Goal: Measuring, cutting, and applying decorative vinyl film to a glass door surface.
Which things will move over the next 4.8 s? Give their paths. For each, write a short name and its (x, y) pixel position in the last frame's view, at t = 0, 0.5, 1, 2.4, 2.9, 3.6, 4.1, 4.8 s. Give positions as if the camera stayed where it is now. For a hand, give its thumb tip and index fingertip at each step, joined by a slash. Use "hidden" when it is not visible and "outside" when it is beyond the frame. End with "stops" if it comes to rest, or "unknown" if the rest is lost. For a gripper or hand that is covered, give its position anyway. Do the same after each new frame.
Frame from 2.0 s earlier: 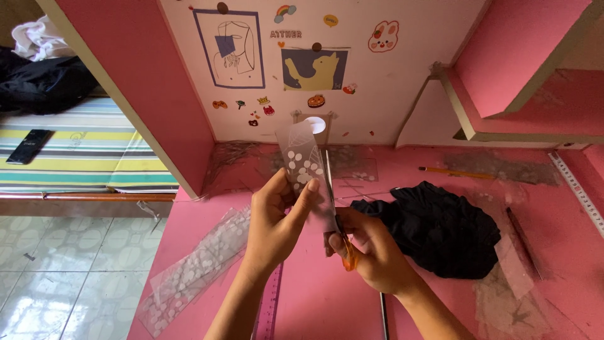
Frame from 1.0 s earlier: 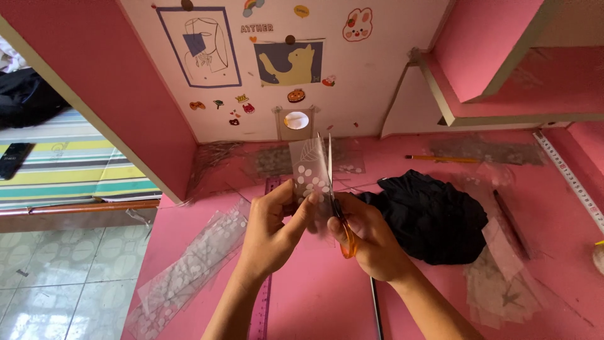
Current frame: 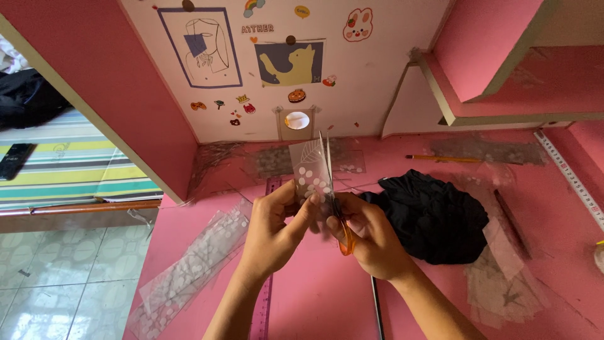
orange-handled scissors: (336, 208) (335, 205) (334, 204) (394, 190) (417, 176) (373, 188) (344, 203) (244, 254)
short patterned vinyl film strip: (311, 185) (311, 185) (310, 185) (332, 219) (321, 218) (241, 216) (215, 253) (215, 252)
left hand: (318, 196)/(314, 215) (317, 196)/(317, 212) (318, 195)/(319, 210) (334, 228)/(337, 233) (327, 225)/(329, 234) (231, 229)/(219, 212) (214, 275)/(199, 263) (255, 252)/(249, 222)
right hand: (329, 220)/(319, 209) (328, 219)/(321, 214) (334, 224)/(320, 207) (352, 215)/(366, 187) (377, 185)/(391, 173) (357, 205)/(369, 179) (354, 218)/(352, 193) (338, 202)/(334, 199)

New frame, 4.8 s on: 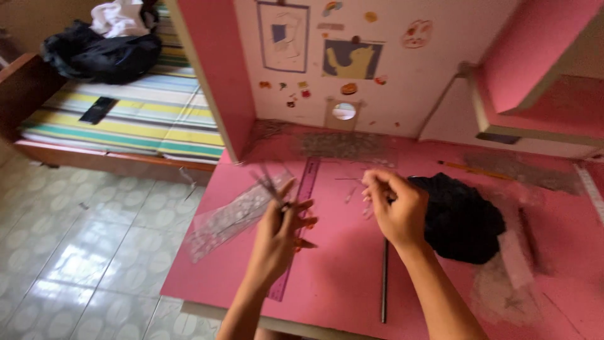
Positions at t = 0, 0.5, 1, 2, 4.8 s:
orange-handled scissors: (284, 206) (310, 221) (188, 250) (342, 236) hidden
left hand: (294, 205)/(292, 183) (321, 215)/(329, 191) (201, 244)/(219, 249) (242, 223)/(230, 190) unknown
right hand: (371, 178)/(368, 176) (350, 247)/(351, 230) (328, 298)/(327, 254) (338, 223)/(346, 225) unknown

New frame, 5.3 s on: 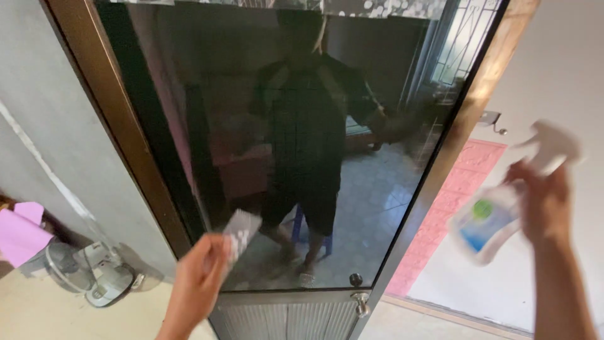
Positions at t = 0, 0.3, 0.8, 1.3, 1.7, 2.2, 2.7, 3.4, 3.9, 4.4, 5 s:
short patterned vinyl film strip: (236, 238) (220, 234) (21, 299) outside outside (54, 323) (207, 242) (252, 223) (247, 168) (183, 81) (135, 30)
Dettol spray bottle: (505, 203) (447, 268) (270, 298) (297, 329) outside outside (479, 329) (503, 165) (456, 189) stops
left hand: (227, 247)/(232, 256) (209, 243)/(216, 240) (12, 317)/(36, 301) outside outside (46, 335)/(66, 331) (199, 245)/(210, 249) (245, 223)/(251, 222) (229, 173)/(231, 169) (173, 71)/(167, 73) (163, 93)/(139, 47)
right hand: (519, 167)/(531, 145) (469, 217)/(476, 208) (214, 304)/(231, 272) outside outside outside (527, 321)/(529, 294) (521, 116)/(530, 105) (511, 129)/(500, 130) (210, 78)/(197, 72) (154, 73)/(144, 53)

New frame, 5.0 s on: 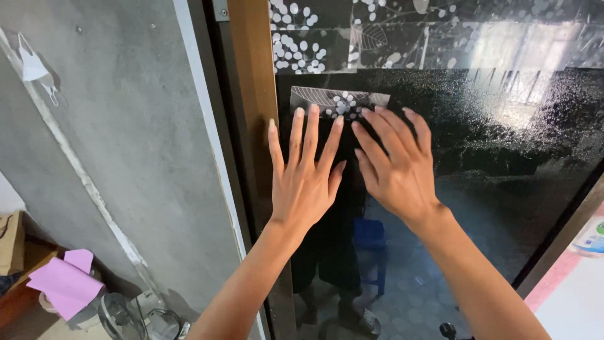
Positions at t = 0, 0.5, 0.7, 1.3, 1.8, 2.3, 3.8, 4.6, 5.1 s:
short patterned vinyl film strip: (340, 104) (329, 93) (329, 92) (326, 89) (324, 88) (326, 89) (326, 90) (328, 87) hidden
left hand: (344, 159)/(342, 119) (332, 147)/(315, 103) (332, 146)/(315, 101) (332, 143)/(311, 97) (334, 143)/(310, 98) (334, 145)/(315, 99) (324, 146)/(309, 99) (328, 232)/(302, 197) unknown
right hand: (360, 144)/(354, 126) (347, 137)/(344, 108) (347, 138)/(344, 105) (344, 136)/(342, 105) (344, 136)/(345, 101) (350, 136)/(354, 100) (354, 140)/(359, 105) (421, 299)/(412, 286) outside

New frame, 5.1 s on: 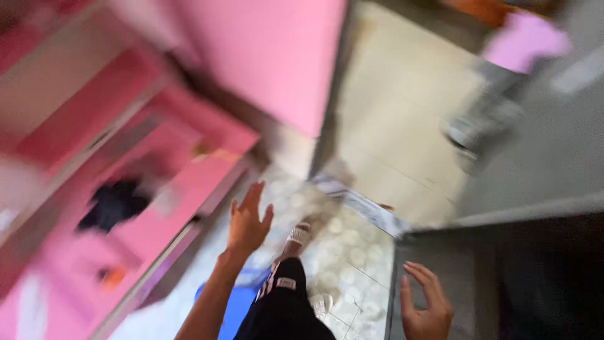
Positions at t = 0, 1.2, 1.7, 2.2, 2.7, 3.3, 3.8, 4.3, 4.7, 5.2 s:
long patterned vinyl film strip: hidden hidden hidden outside outside outside (6, 285) (3, 294) outside hidden
translucent purple ruler: hidden (49, 260) (49, 260) (49, 260) (49, 260) (49, 260) (49, 260) (49, 260) (38, 268) (58, 270)
left hand: (270, 208)/(262, 183) (74, 335)/(67, 332) outside (2, 296)/outside outside (44, 275)/(22, 290) (38, 281)/(33, 284) (43, 280)/(29, 296) (40, 283)/(33, 294) (59, 297)/(80, 313)
right hand: (405, 278)/(403, 268) (142, 207)/(139, 209) (83, 239)/(82, 238) (67, 235)/(66, 232) (74, 251)/(74, 249) (132, 234)/(132, 231) (129, 229)/(131, 226) (127, 229)/(131, 225) (112, 239)/(112, 235) (108, 250)/(108, 249)

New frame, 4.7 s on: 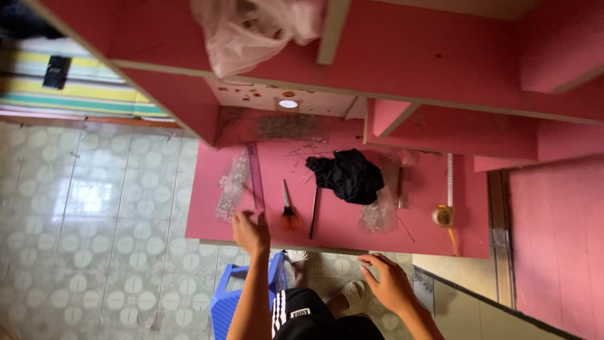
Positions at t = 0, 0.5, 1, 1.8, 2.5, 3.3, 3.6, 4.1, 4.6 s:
long patterned vinyl film strip: (233, 196) hidden hidden outside hidden hidden hidden hidden hidden
translucent purple ruler: (257, 183) (263, 195) (262, 241) outside hidden hidden hidden hidden hidden
left hand: (262, 212)/(252, 214) (262, 232)/(261, 256) (255, 292)/(257, 290) outside unknown
right hand: (362, 268)/(359, 259) (352, 273)/(346, 267) (359, 277)/(355, 268) outside unknown

